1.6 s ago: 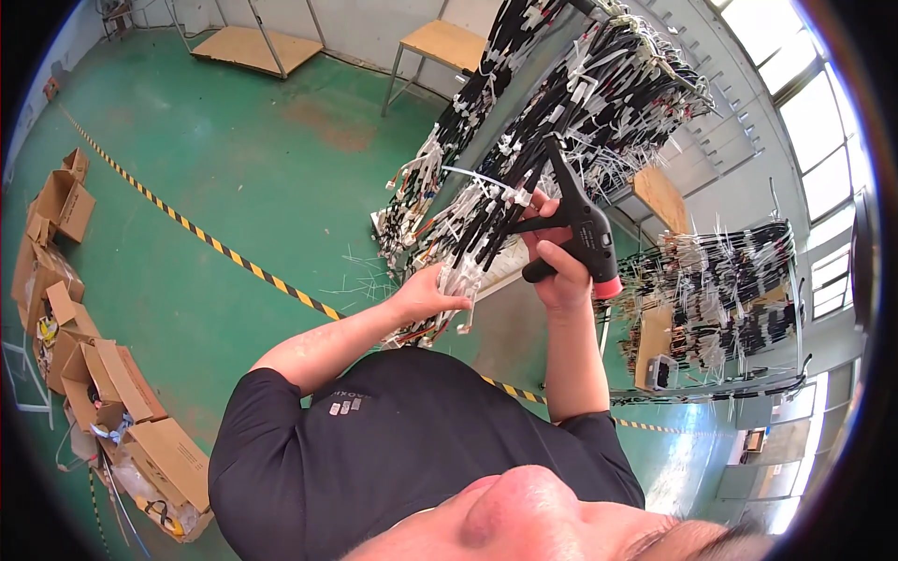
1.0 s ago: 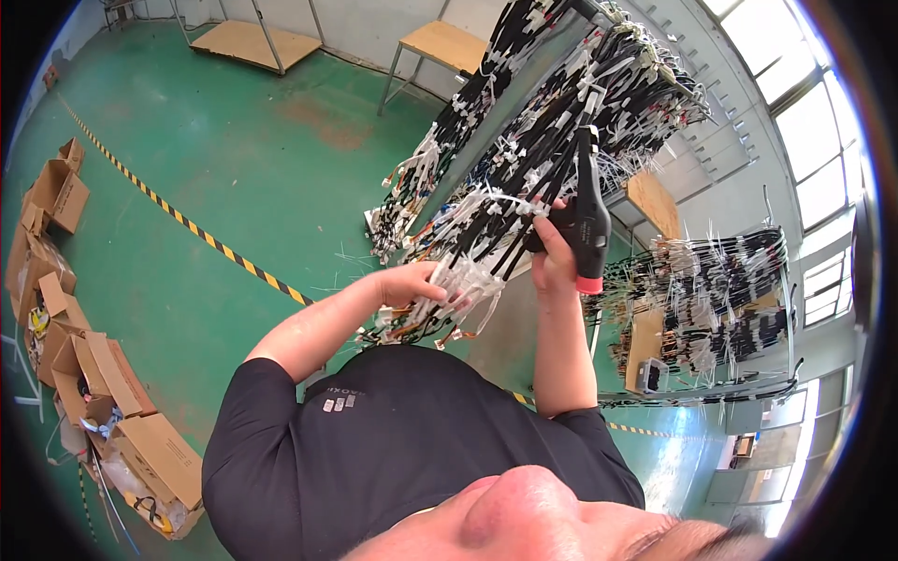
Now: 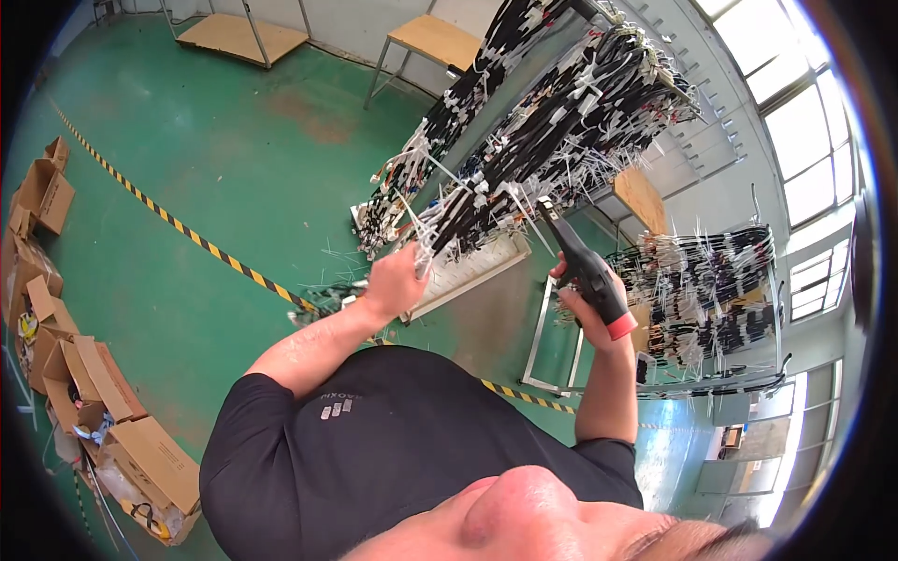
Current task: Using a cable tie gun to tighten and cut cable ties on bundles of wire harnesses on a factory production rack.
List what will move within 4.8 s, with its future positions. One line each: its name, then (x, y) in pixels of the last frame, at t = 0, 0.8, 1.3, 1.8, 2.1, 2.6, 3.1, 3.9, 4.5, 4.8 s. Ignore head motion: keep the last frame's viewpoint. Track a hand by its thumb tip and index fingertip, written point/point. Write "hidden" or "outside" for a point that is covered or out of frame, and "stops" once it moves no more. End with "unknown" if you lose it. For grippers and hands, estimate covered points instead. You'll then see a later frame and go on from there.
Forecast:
black cable tie gun with red cap: (586, 273) (525, 247) (511, 251) (547, 272) (531, 248) (535, 253) (532, 222) (512, 218) (538, 231) (530, 223)
bundle of black wire harnesses with white ties: (477, 203) (456, 184) (455, 184) (460, 193) (466, 212) (473, 215) (467, 193) (447, 160) (468, 181) (447, 160)
left hand: (428, 268)/(420, 251) (384, 242)/(384, 218) (380, 239)/(381, 217) (395, 272)/(409, 249) (408, 297)/(432, 264) (422, 270)/(434, 259) (415, 263)/(422, 241) (389, 231)/(384, 215) (417, 245)/(419, 230) (389, 226)/(383, 213)
right hand: (562, 293)/(563, 257) (527, 250)/(526, 223) (521, 254)/(521, 226) (509, 292)/(513, 255) (494, 278)/(499, 230) (517, 287)/(505, 253) (514, 269)/(501, 214) (499, 248)/(495, 204) (510, 274)/(503, 215) (521, 254)/(514, 217)

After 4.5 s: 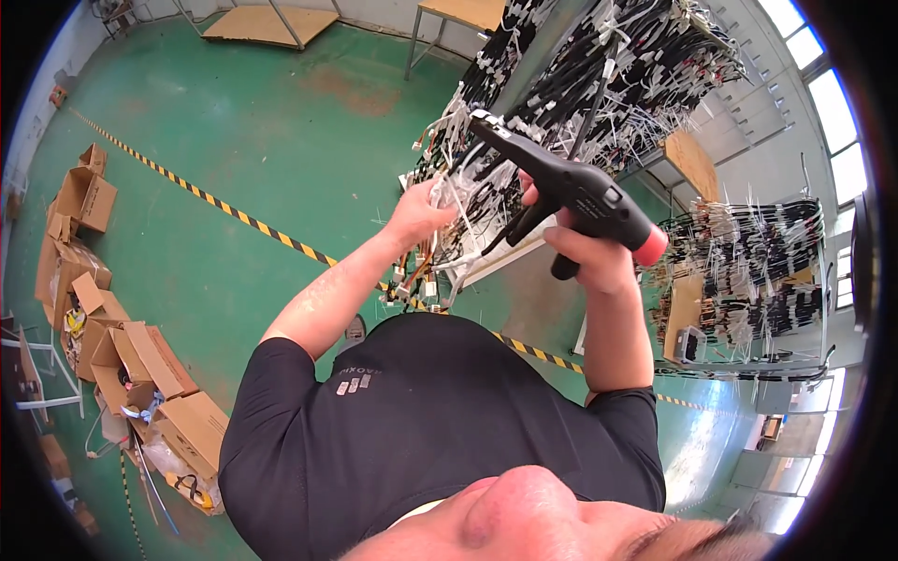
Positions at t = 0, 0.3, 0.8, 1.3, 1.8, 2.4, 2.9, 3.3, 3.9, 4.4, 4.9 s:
black cable tie gun with red cap: (575, 189) (571, 182) (559, 181) (555, 205) (561, 208) (603, 231) (569, 242) (570, 240) (578, 242) (579, 262) (521, 263)
bundle of black wire harnesses with white ties: (502, 140) (480, 120) (476, 121) (499, 153) (508, 179) (495, 169) (477, 173) (476, 170) (484, 179) stops
left hand: (458, 210)/(459, 194) (427, 191)/(420, 179) (432, 194)/(416, 173) (457, 233)/(459, 201) (472, 281)/(487, 245) (434, 254)/(444, 255) (419, 234)/(422, 276) (421, 241)/(423, 279) (432, 255)/(432, 291) (458, 279)/(437, 220) (464, 276)/(457, 237)
right hand: (547, 236)/(538, 173) (562, 215)/(554, 176) (538, 216)/(540, 172) (536, 248)/(527, 175) (539, 241)/(538, 184) (577, 240)/(574, 207) (558, 249)/(553, 224) (562, 247)/(555, 222) (568, 256)/(562, 227) (551, 280)/(546, 253) (505, 293)/(490, 263)

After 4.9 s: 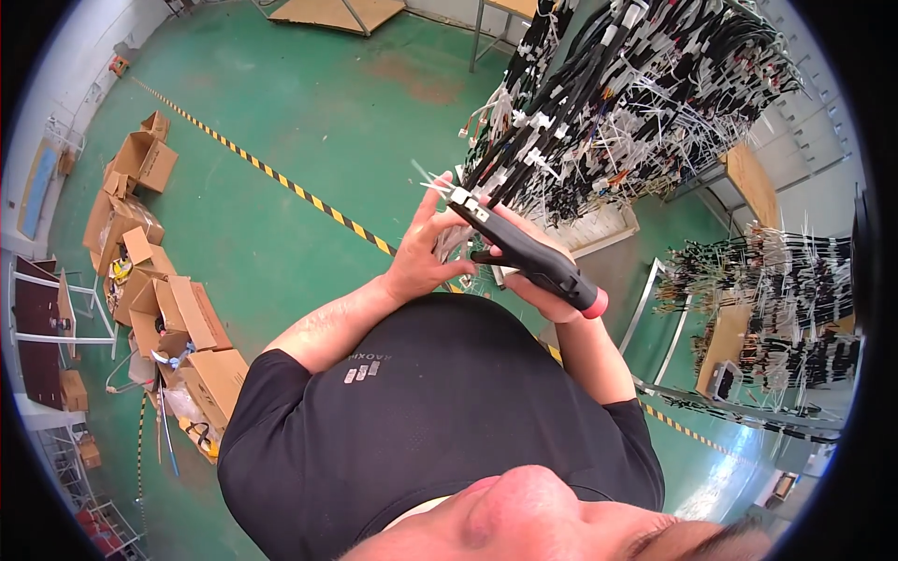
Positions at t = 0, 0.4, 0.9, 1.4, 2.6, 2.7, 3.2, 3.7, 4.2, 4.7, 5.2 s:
black cable tie gun with red cap: (526, 252) (556, 263) (597, 222) (575, 214) (525, 231) (514, 238) (509, 242) (558, 272) (530, 282) (497, 296) (507, 298)
left hand: (477, 263)/(471, 220) (438, 232)/(452, 229) (410, 234)/(427, 245) (416, 235)/(438, 250) (430, 241)/(468, 202) (435, 237)/(454, 178) (451, 231)/(449, 193) (430, 207)/(459, 209) (435, 212)/(466, 213) (441, 216)/(466, 199) (445, 227)/(462, 195)
right hand: (507, 282)/(491, 247) (535, 274)/(522, 240) (589, 237)/(577, 197) (567, 229)/(554, 186) (506, 271)/(482, 232) (501, 278)/(465, 222) (504, 283)/(468, 242) (539, 294)/(529, 261) (529, 294)/(511, 262) (507, 296)/(496, 262) (501, 297)/(513, 286)

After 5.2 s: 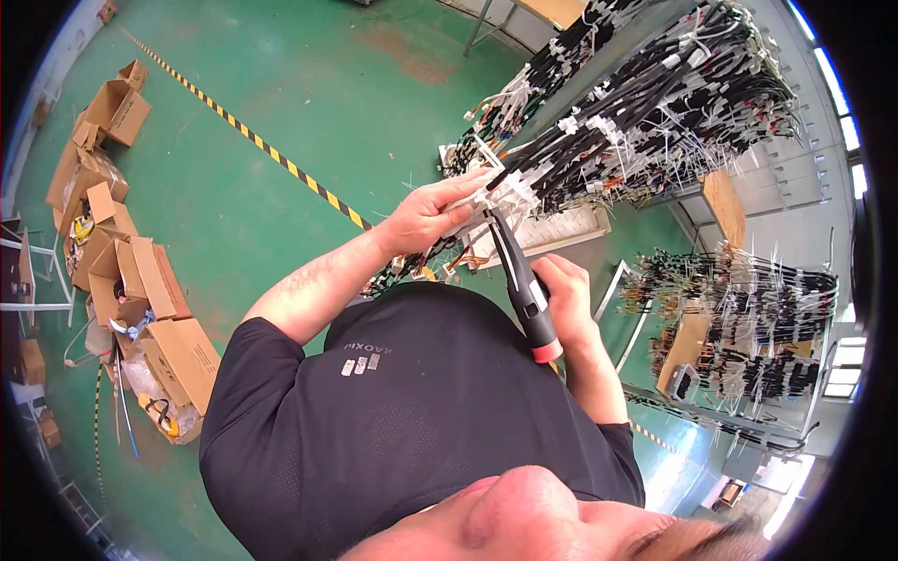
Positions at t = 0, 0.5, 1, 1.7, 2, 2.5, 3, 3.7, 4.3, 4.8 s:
black cable tie gun with red cap: (522, 286) (522, 285) (525, 261) (541, 268) (563, 261) (576, 252) (640, 274) (583, 259) (610, 264) (591, 254)
bundle of black wire harnesses with white ties: (558, 154) (550, 150) (534, 145) (508, 136) (522, 144) (547, 156) (534, 139) (554, 162) (545, 155) (565, 167)
left hand: (472, 209)/(492, 179) (470, 216)/(481, 158) (497, 237)/(500, 189) (490, 218)/(488, 198) (490, 232)/(498, 218) (503, 238)/(529, 215) (484, 209)/(473, 195) (510, 241)/(524, 225) (495, 232)/(503, 224) (515, 245)/(528, 223)
right hand: (516, 284)/(529, 276) (529, 280)/(535, 268) (541, 267)/(548, 247) (539, 272)/(555, 250) (535, 278)/(548, 250) (543, 277)/(546, 236) (607, 287)/(614, 252) (547, 274)/(554, 237) (576, 275)/(586, 246) (556, 269)/(559, 237)

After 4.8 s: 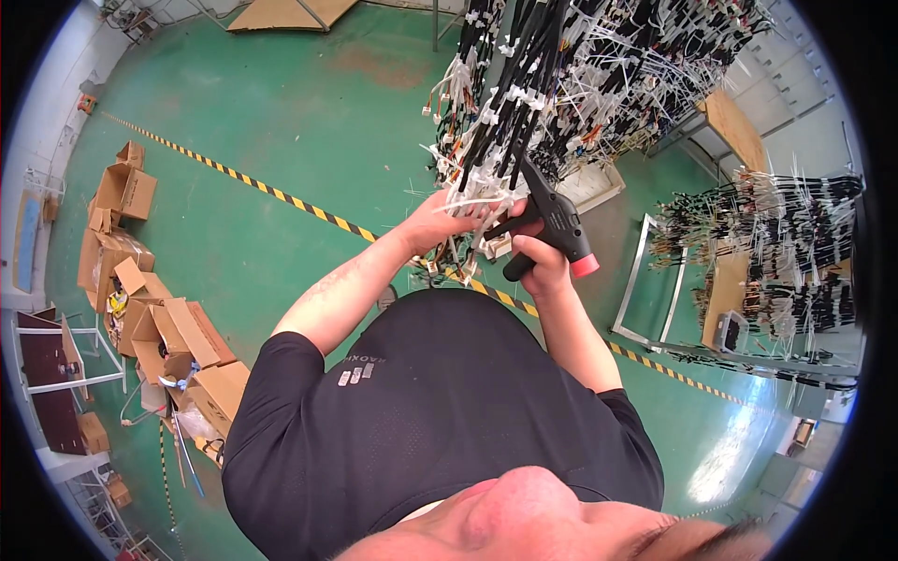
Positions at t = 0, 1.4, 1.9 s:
black cable tie gun with red cap: (554, 217) (516, 221) (529, 222)
bundle of black wire harnesses with white ties: (505, 133) (482, 113) (482, 114)
left hand: (480, 228)/(492, 202) (440, 189)/(419, 178) (437, 199)/(425, 180)

